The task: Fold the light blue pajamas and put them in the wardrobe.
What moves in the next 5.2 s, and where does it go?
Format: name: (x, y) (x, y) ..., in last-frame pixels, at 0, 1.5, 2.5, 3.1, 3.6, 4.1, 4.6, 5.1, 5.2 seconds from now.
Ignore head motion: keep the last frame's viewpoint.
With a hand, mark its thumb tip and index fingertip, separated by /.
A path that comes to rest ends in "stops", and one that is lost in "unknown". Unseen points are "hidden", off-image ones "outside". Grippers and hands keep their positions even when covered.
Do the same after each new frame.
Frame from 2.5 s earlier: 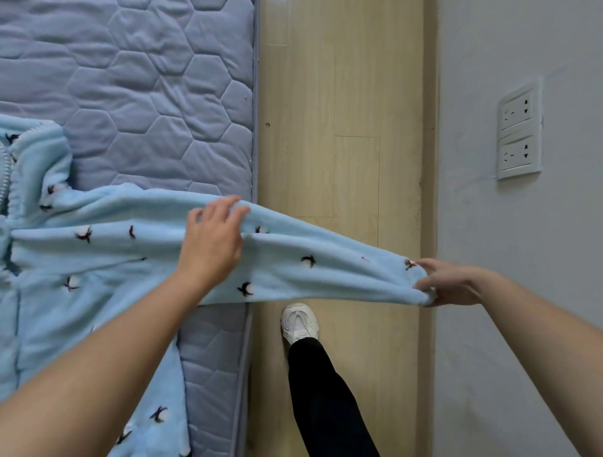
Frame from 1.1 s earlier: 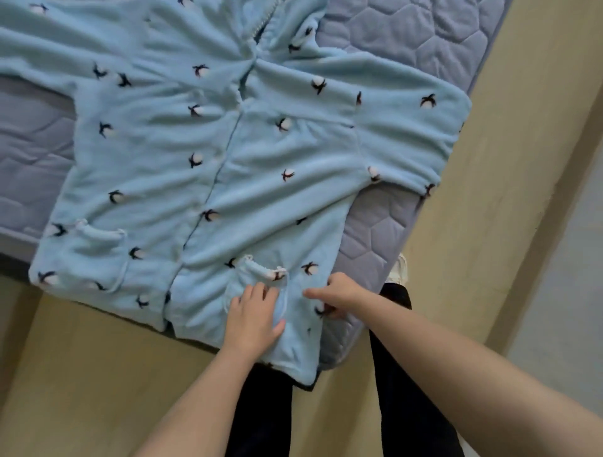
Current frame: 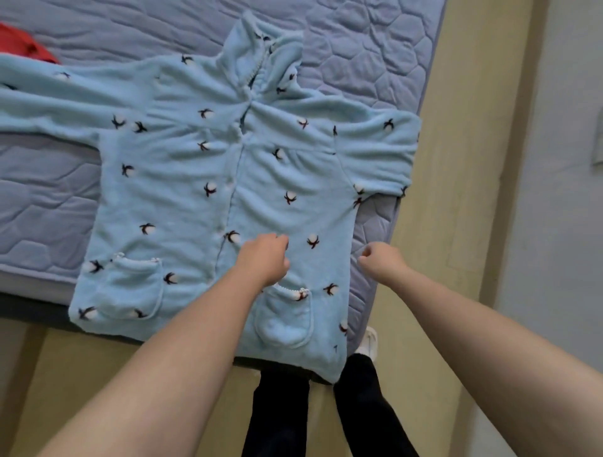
light blue fleece pajama top: (234, 193) (289, 110) (251, 147) (247, 159) (232, 176) (227, 171) (219, 184) stops
left hand: (283, 252)/(283, 242) (354, 120)/(350, 94) (404, 173)/(375, 151) (227, 161)/(230, 181) (215, 196)/(205, 202) (162, 204)/(166, 203) (148, 214)/(147, 222) (138, 218)/(132, 215) (138, 216)/(133, 213)
right hand: (365, 260)/(369, 264) (447, 150)/(452, 156) (372, 113)/(357, 123) (319, 128)/(315, 133) (341, 125)/(338, 96) (364, 120)/(354, 117) (328, 123)/(332, 118) (324, 129)/(329, 122) (320, 125)/(329, 120)

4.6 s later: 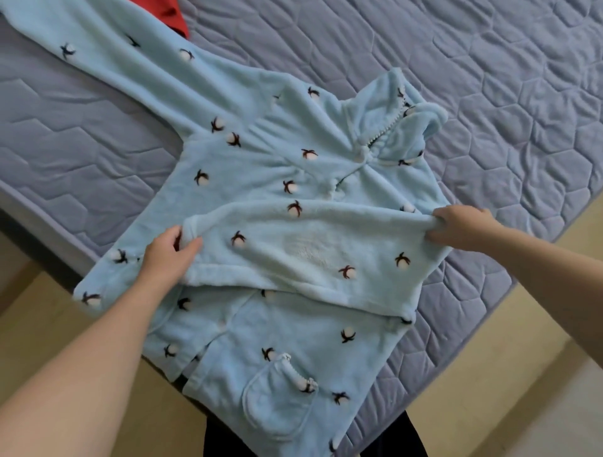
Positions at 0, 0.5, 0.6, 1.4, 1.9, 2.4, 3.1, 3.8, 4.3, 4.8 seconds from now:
light blue fleece pajama top: (283, 254) (279, 256) (280, 253) (291, 250) (294, 249) (300, 252) (305, 253) (256, 255) (242, 224) (213, 172)
left hand: (196, 236)/(191, 243) (184, 234)/(180, 229) (186, 231)/(183, 225) (396, 305)/(397, 309) (411, 312)/(409, 313) (406, 307)/(403, 311) (292, 252)/(289, 219) (171, 244)/(179, 211) (42, 61)/(48, 68) (1, 2)/outside
right hand: (428, 229)/(434, 227) (420, 234)/(429, 230) (417, 229)/(431, 230) (444, 215)/(438, 218) (433, 188)/(438, 186) (429, 208)/(430, 198) (351, 247)/(352, 210) (271, 276)/(288, 246) (153, 149)/(167, 111) (163, 73)/(186, 50)

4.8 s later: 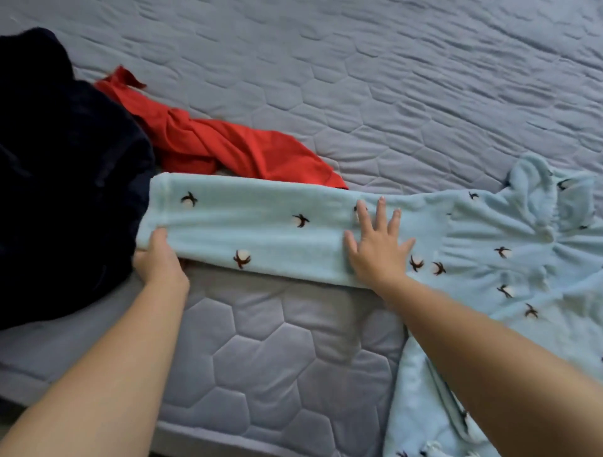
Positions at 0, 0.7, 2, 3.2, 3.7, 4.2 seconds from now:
light blue fleece pajama top: (542, 325) (602, 396) (526, 362) (538, 351) (537, 364) (522, 358)
left hand: (168, 227)/(161, 224) (597, 341)/outside (452, 292)/(440, 284) (407, 308)/(398, 313) (406, 446)/(387, 436) (456, 399)/(443, 401)
right hand: (347, 231)/(360, 203) outside/(538, 230) (486, 218)/(480, 210) (465, 319)/(465, 283) outside/(551, 421) outside

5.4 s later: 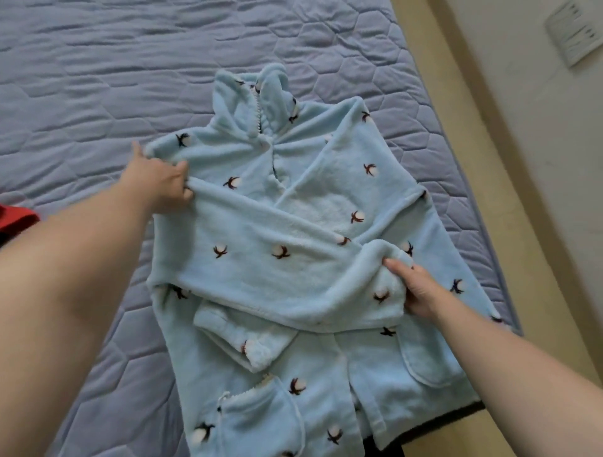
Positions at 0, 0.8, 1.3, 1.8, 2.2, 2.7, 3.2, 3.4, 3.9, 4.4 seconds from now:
light blue fleece pajama top: (301, 259) (298, 256) (308, 259) (311, 259) (319, 285) (357, 435) (362, 406) (313, 248) (292, 234) (324, 370)
left hand: (187, 183)/(173, 176) (280, 277)/(261, 239) (287, 351)/(274, 317) outside outside outside outside/(85, 434) (52, 180)/(70, 174) (182, 311)/(176, 309) outside
right hand: (381, 260)/(376, 261) (375, 226)/(361, 231) (400, 291)/(399, 289) (493, 350)/(498, 332) (509, 403)/(508, 396) outside outside/(584, 277) (509, 126)/(536, 111) (417, 267)/(431, 267) (492, 443)/(499, 426)

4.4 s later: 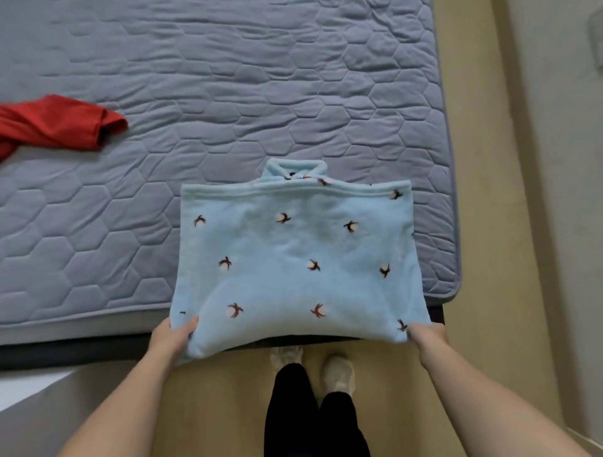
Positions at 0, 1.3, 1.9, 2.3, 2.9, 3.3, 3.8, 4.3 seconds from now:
light blue fleece pajama top: (300, 262) (297, 250) (298, 246) (299, 248) (292, 252) (288, 249) (289, 250) (264, 159)
left hand: (199, 322)/(189, 321) (280, 193)/(275, 167) (276, 262)/(272, 236) (228, 271)/(211, 251) (288, 307)/(283, 321) (291, 300)/(287, 307) (290, 304)/(287, 305) (157, 152)/(170, 157)
right hand: (405, 333)/(417, 330) (302, 191)/(304, 166) (296, 264)/(293, 239) (371, 285)/(372, 261) (317, 225)/(308, 192) (285, 195)/(292, 172) (289, 191)/(297, 179) (346, 26)/(354, 26)

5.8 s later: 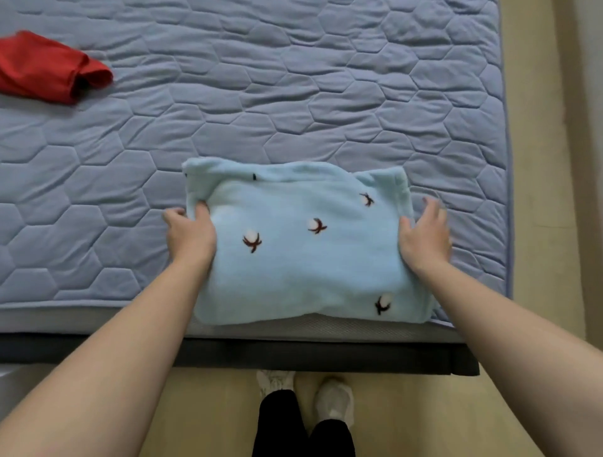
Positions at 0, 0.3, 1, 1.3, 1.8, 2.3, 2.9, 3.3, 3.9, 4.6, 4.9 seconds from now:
left hand: (197, 202)/(187, 210) (269, 225)/(264, 193) (234, 202)/(196, 186) (219, 159)/(208, 159) (218, 178)/(199, 192) (253, 214)/(237, 212) unknown
right hand: (405, 217)/(422, 200) (303, 228)/(302, 189) (391, 211)/(415, 201) (384, 170)/(390, 167) (399, 183)/(403, 197) (364, 234)/(369, 214) unknown

